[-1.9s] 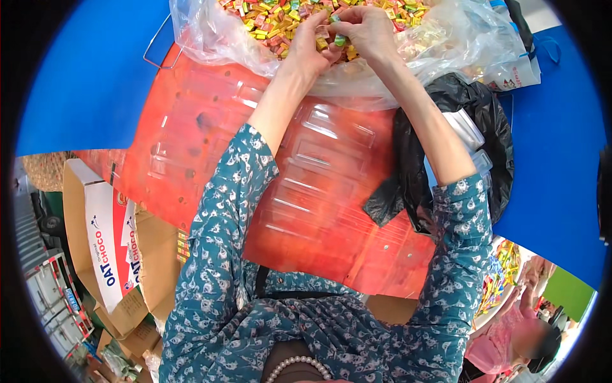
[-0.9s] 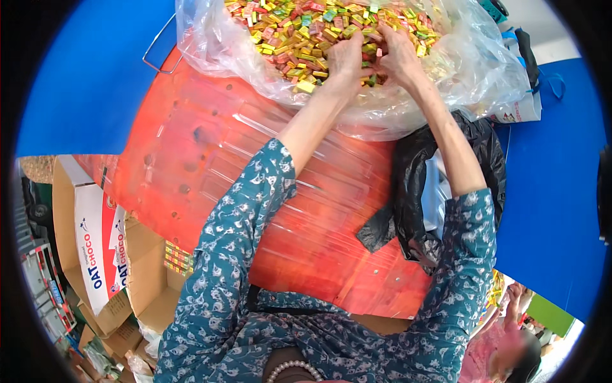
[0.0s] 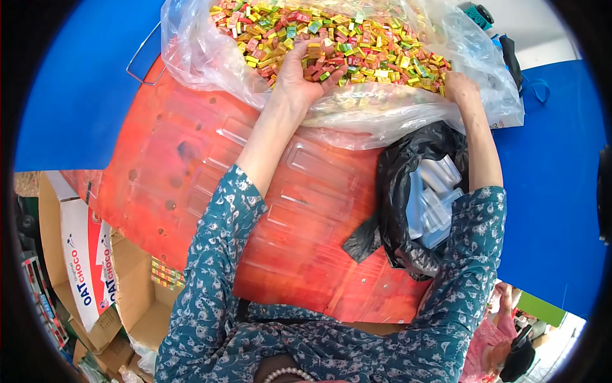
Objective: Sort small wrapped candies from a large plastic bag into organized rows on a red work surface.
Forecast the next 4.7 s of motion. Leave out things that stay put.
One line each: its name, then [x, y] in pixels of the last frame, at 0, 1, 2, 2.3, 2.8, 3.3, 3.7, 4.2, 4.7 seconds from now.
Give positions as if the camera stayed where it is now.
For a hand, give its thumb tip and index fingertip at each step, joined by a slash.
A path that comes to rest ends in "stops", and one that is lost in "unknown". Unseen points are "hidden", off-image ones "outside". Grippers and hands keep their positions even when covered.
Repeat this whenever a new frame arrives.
large clear plastic bag of candies: [339, 62] [348, 67] [331, 69] [342, 66] [344, 64] [335, 62] [324, 122] stops
handful of wrapped candies: [319, 61] [338, 60] [331, 54] [332, 59] [311, 75] [311, 77] [281, 122] [227, 244] [230, 265]
red wrapped candy: hidden hidden hidden hidden hidden hidden hidden [389, 79] [329, 176]
left hand: [314, 36]/[321, 43] [334, 36]/[338, 44] [331, 35]/[337, 43] [330, 39]/[339, 47] [298, 45]/[312, 53] [305, 49]/[317, 55] [270, 85]/[296, 95] [207, 223]/[233, 225] [211, 246]/[233, 247]
right hand: [449, 83]/[450, 80] [431, 51]/[435, 55] [433, 48]/[431, 46] [408, 70]/[407, 65] [473, 73]/[473, 72] [411, 80]/[408, 78] [395, 68]/[393, 68] [369, 108]/[369, 105] [293, 211]/[298, 207]

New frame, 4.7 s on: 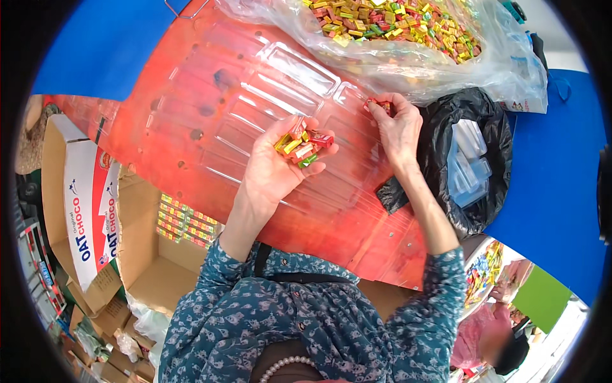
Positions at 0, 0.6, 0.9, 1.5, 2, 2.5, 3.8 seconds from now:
handful of wrapped candies: [303, 145] [302, 129] [317, 117] [332, 110] [335, 105] [341, 96] [327, 93]
red wrapped candy: [379, 105] [361, 103] stops
yellow wrapped candy: hidden hidden hidden [389, 89] [379, 91] [375, 85] [369, 92]
left hand: [284, 117]/[313, 121] [289, 104]/[312, 110] [306, 96]/[327, 101] [315, 88]/[334, 90] [317, 83]/[335, 87] [323, 77]/[343, 79] [300, 64]/[338, 66]
right hand: [373, 103]/[376, 103] [335, 111]/[336, 109] [311, 133]/[322, 121] [393, 95]/[391, 102] [385, 94]/[385, 102] [380, 88]/[386, 99] outside

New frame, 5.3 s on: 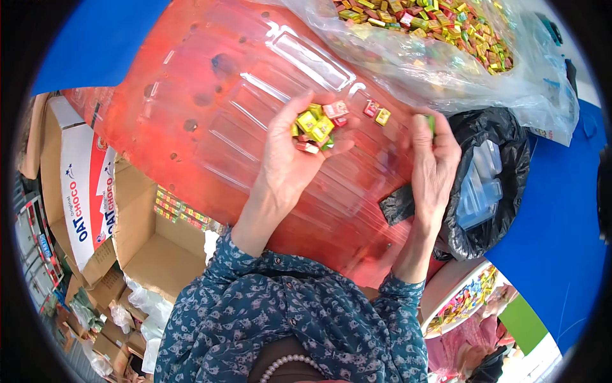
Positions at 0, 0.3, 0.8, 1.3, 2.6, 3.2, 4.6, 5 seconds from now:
handful of wrapped candies: [318, 126] [316, 129] [320, 126] hidden [319, 127] [345, 151] [347, 144] [338, 137]
red wrapped candy: hidden hidden [407, 147] [402, 128] [398, 127] [380, 126] [394, 119] [389, 114]
green wrapped candy: [429, 123] [415, 139] [407, 129] [413, 117] [414, 130] [405, 134] hidden hidden
right hand: [416, 118]/[408, 118] [408, 133]/[410, 128] [423, 114]/[400, 115] [408, 120]/[405, 107] [401, 119]/[397, 112] [385, 122]/[384, 113] [401, 126]/[399, 109] [397, 118]/[393, 107]

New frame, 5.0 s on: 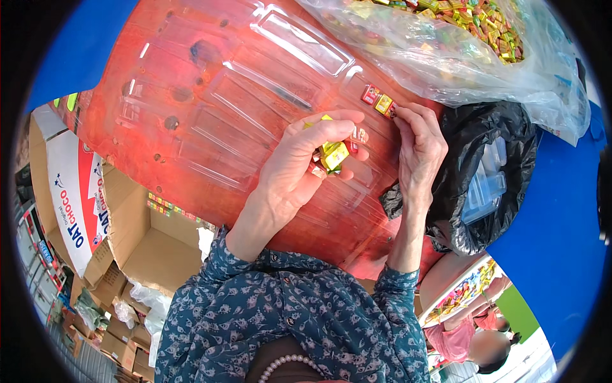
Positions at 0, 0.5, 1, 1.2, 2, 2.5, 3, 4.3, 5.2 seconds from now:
handful of wrapped candies: [332, 153] [337, 152] [338, 151] [341, 150] [330, 140] [338, 147] [345, 150] [343, 152] [337, 144]
green wrapped candy: hidden hidden [418, 130] [421, 127] [399, 120] stops
pink wrapped candy: hidden hidden hidden hidden [355, 123] [362, 127] [418, 125] [403, 124] [403, 124]
yellow wrapped candy: hidden hidden hidden hidden hidden hidden hidden [418, 135] [403, 129]
left hand: [346, 121]/[357, 118] [344, 116]/[358, 113] [343, 119]/[359, 116] [344, 119]/[361, 117] [320, 108]/[353, 106] [338, 116]/[363, 110] [338, 115]/[365, 115] [344, 116]/[365, 117] [335, 109]/[356, 109]
right hand: [405, 121]/[401, 107] [390, 119]/[377, 89] [419, 129]/[423, 108] [421, 130]/[431, 112] [401, 122]/[407, 115] [361, 137]/[368, 121] [421, 126]/[424, 128] [424, 138]/[432, 130] [412, 125]/[416, 123]

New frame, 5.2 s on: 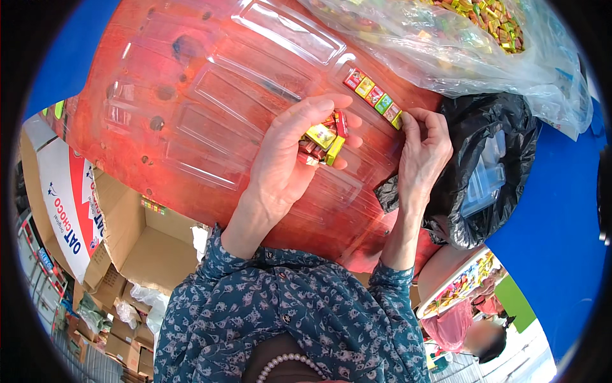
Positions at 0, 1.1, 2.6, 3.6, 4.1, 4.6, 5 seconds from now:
handful of wrapped candies: [324, 140] [302, 165] [283, 140] [280, 134] [288, 141] [288, 149] [295, 157]
yellow wrapped candy: [399, 121] hidden hidden [410, 126] stops
green wrapped candy: hidden hidden hidden hidden [353, 148] [293, 182] [303, 185]
left hand: [321, 102]/[345, 100] [294, 112]/[335, 104] [261, 86]/[315, 86] [261, 90]/[307, 82] [266, 98]/[311, 93] [272, 101]/[321, 98] [280, 113]/[321, 110]
right hand: [409, 117]/[413, 114] [340, 151]/[350, 135] [320, 134]/[328, 106] [303, 186]/[290, 157] [345, 154]/[367, 137] [303, 185]/[304, 169] [336, 168]/[334, 144]

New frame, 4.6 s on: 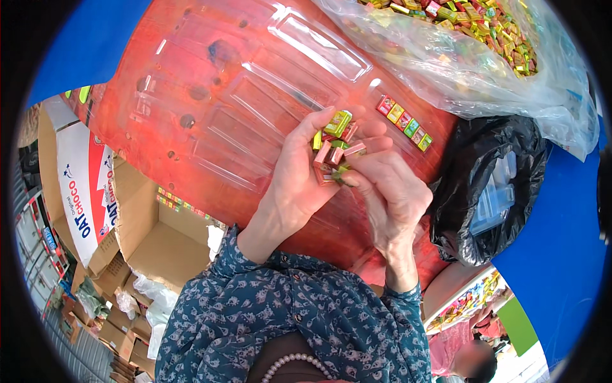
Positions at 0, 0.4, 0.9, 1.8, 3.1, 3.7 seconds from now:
handful of wrapped candies: [336, 149] [340, 157] [353, 167] [346, 156] [368, 219] [350, 204]
yellow wrapped candy: hidden hidden hidden [383, 98] [399, 120] [399, 120]
yellow wrapped candy: hidden hidden hidden [349, 136] [406, 196] [406, 160]
green wrapped candy: [341, 174] [345, 179] [356, 190] [349, 177] [363, 229] [344, 217]
left hand: [326, 109]/[364, 111] [331, 120]/[363, 121] [344, 130]/[380, 134] [336, 120]/[366, 124] [377, 180]/[391, 202] [359, 179]/[370, 177]
right hand: [348, 178]/[352, 164] [373, 167]/[373, 148] [404, 173]/[405, 160] [396, 95]/[398, 89] [398, 202]/[403, 188] [404, 163]/[411, 158]

